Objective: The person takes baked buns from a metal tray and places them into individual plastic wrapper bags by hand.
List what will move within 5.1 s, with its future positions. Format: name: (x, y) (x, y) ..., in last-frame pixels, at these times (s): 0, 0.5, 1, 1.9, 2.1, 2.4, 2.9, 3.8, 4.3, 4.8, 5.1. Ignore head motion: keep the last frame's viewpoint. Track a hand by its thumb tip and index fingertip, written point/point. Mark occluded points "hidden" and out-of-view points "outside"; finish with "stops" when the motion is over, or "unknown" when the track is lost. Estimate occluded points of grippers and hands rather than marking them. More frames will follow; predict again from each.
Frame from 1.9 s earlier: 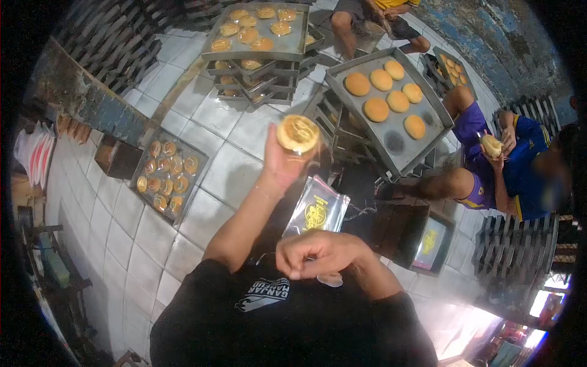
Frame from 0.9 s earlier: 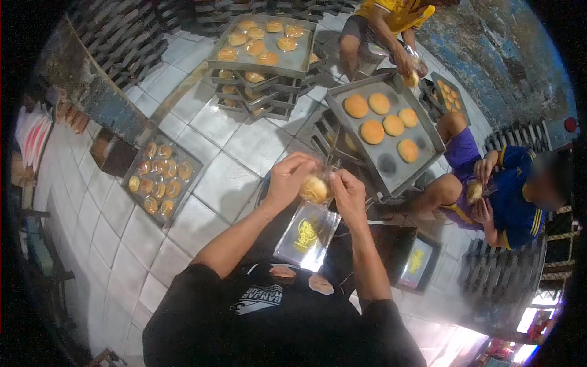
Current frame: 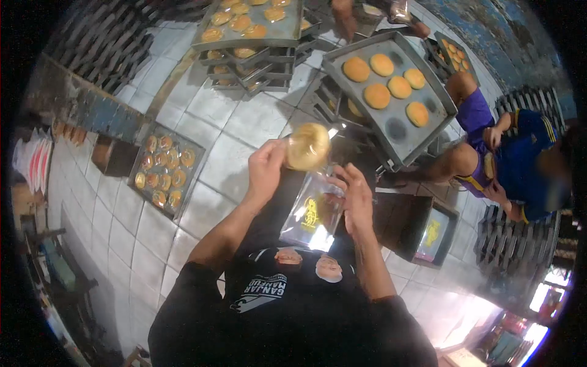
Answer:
golden bun in clear wrapper: (308, 147) (332, 147) (318, 186) (309, 168) (328, 168) (399, 130) stops
round golden bun: (377, 95) (377, 95) (377, 95) (377, 95) (377, 95) (377, 95) (377, 95) (388, 88) (340, 161) (312, 148) (296, 124)
clear wrapper with yellow logo: hidden hidden hidden hidden hidden (322, 213) (336, 208) (293, 122) (326, 129) (315, 144) (297, 125)
left hand: (283, 146)/(290, 148) (305, 139)/(311, 149) (298, 143)/(306, 156) (283, 165)/(286, 171) (302, 156)/(304, 164) (327, 177)/(331, 154) (318, 199)/(323, 188) (285, 131)/(297, 135) (322, 129)/(336, 131) (304, 137)/(304, 121) (282, 115)/(301, 114)
right hand: (356, 176)/(346, 166) (356, 175)/(355, 170) (370, 166)/(380, 158) (332, 180)/(329, 191) (341, 182)/(338, 173) (408, 156)/(420, 145) (370, 213)/(370, 201) (391, 90)/(392, 84) (348, 178)/(352, 161) (319, 173)/(314, 148) (320, 219)/(311, 197)

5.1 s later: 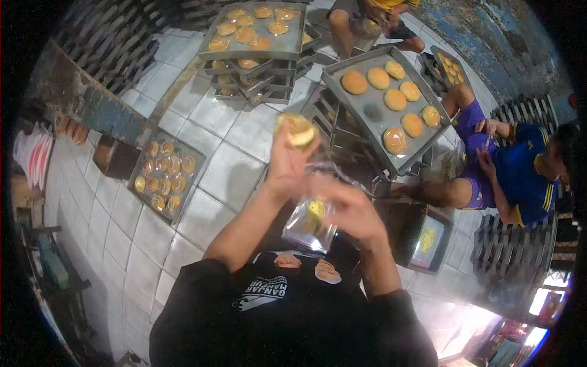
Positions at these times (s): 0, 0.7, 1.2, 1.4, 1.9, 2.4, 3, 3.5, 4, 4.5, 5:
round golden bun: (297, 131) (298, 133) (283, 133) (296, 139) (303, 138) (305, 138) (305, 159) (315, 171) (311, 159) (381, 119) (371, 111)
clear wrapper with yellow logo: (298, 131) (301, 133) (286, 132) (299, 139) (305, 138) (308, 138) (306, 160) (316, 167) (311, 159) (381, 118) (372, 110)
left hand: (285, 122)/(302, 122) (272, 119)/(304, 118) (261, 122)/(286, 117) (271, 126)/(297, 123) (279, 123)/(305, 122) (284, 122)/(310, 122) (289, 141)/(303, 140) (309, 140)/(308, 148) (281, 156)/(281, 163) (324, 147)/(325, 135) (307, 197)/(315, 187)
right hand: (318, 216)/(310, 195) (293, 272)/(300, 268) (299, 249)/(318, 247) (303, 187)/(310, 186) (300, 183)/(305, 175) (299, 185)/(303, 178) (320, 174)/(323, 167) (340, 144)/(337, 156) (337, 164)/(334, 178) (385, 148)/(392, 141) (343, 215)/(350, 189)

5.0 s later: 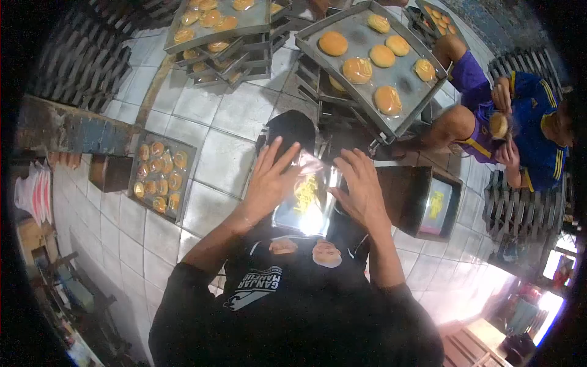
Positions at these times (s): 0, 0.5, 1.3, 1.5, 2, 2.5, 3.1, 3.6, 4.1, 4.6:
round golden bun: (333, 43) (333, 43) (331, 46) (346, 51) (304, 135) (281, 123) (282, 110) (276, 102) (298, 137) (300, 121)
clear wrapper with yellow logo: (307, 195) (298, 147) (268, 110) (258, 104) (284, 122) (279, 117) (283, 108) (278, 102) (298, 135) (300, 116)
left hand: (293, 178)/(300, 166) (290, 162)/(296, 167) (260, 116)/(271, 116) (250, 105)/(259, 104) (280, 119)/(299, 120) (280, 130)/(290, 121) (269, 107)/(282, 101) (234, 100)/(263, 89) (261, 119)/(282, 118) (250, 118)/(258, 122)
right hand: (335, 192)/(339, 162) (384, 137)/(390, 131) (325, 51)/(335, 40) (329, 54)/(341, 41) (307, 154)/(304, 134) (292, 151)/(280, 128) (282, 136)/(278, 118) (276, 266)/(284, 258) (302, 121)/(305, 111) (316, 111)/(318, 129)

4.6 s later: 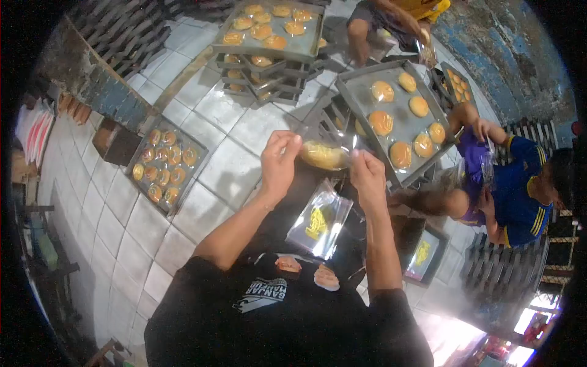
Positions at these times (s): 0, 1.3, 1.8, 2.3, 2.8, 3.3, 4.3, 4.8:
round golden bun: (324, 155) (366, 95) stops
clear wrapper with yellow logo: (326, 150) (366, 94) stops
clear wrapper with yellow logo: (318, 221) (323, 225) (335, 228) (316, 146) (312, 150) (316, 151) (316, 153) (322, 151)
left hand: (297, 141)/(301, 147) (311, 203)/(313, 178) (319, 228)/(319, 229) (312, 163)/(315, 170) (306, 159)/(310, 166) (309, 159)/(311, 168) (310, 162)/(310, 170) (313, 160)/(314, 166)
right hand: (354, 151)/(351, 167) (350, 215)/(351, 200) (367, 233)/(368, 225) (392, 203)/(390, 194) (331, 244)/(333, 241) (372, 206)/(364, 203) (378, 204)/(382, 197) (394, 185)/(396, 186)

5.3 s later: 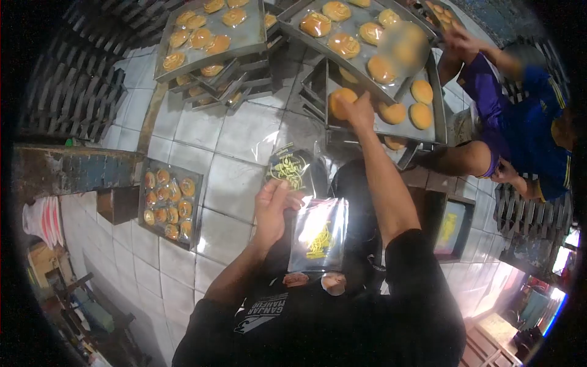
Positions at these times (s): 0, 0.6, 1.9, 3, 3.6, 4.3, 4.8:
round golden bun: (342, 103) (316, 235) (293, 158) (312, 201) (322, 183) (356, 107) (356, 107)
clear wrapper with yellow logo: (289, 169) (286, 141) (299, 138) (315, 187) (323, 180) (356, 108) (356, 108)
left hand: (285, 183)/(290, 185) (277, 151)/(283, 152) (278, 164)/(296, 152) (282, 178)/(293, 182) (283, 198)/(288, 202) (310, 236)/(313, 229) (315, 251)/(318, 247)
right hand: (342, 94)/(360, 98) (322, 233)/(332, 217) (304, 203)/(294, 186) (319, 196)/(325, 198) (338, 213)/(328, 207) (347, 239)/(348, 215) (387, 230)/(383, 231)

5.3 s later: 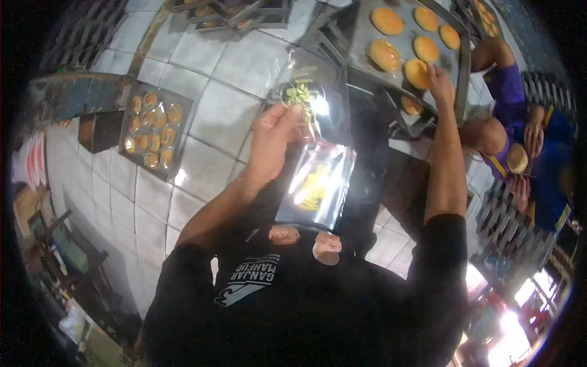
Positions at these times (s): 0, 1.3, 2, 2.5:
round golden bun: (417, 73) (295, 121) (292, 87) (268, 85)
clear wrapper with yellow logo: (302, 99) (298, 100) (297, 84) (273, 83)
left hand: (297, 108)/(305, 112) (284, 109)/(311, 103) (251, 67)/(299, 64) (232, 74)/(274, 65)
right hand: (425, 65)/(429, 67) (303, 159)/(296, 132) (274, 248)/(276, 244) (286, 253)/(305, 246)

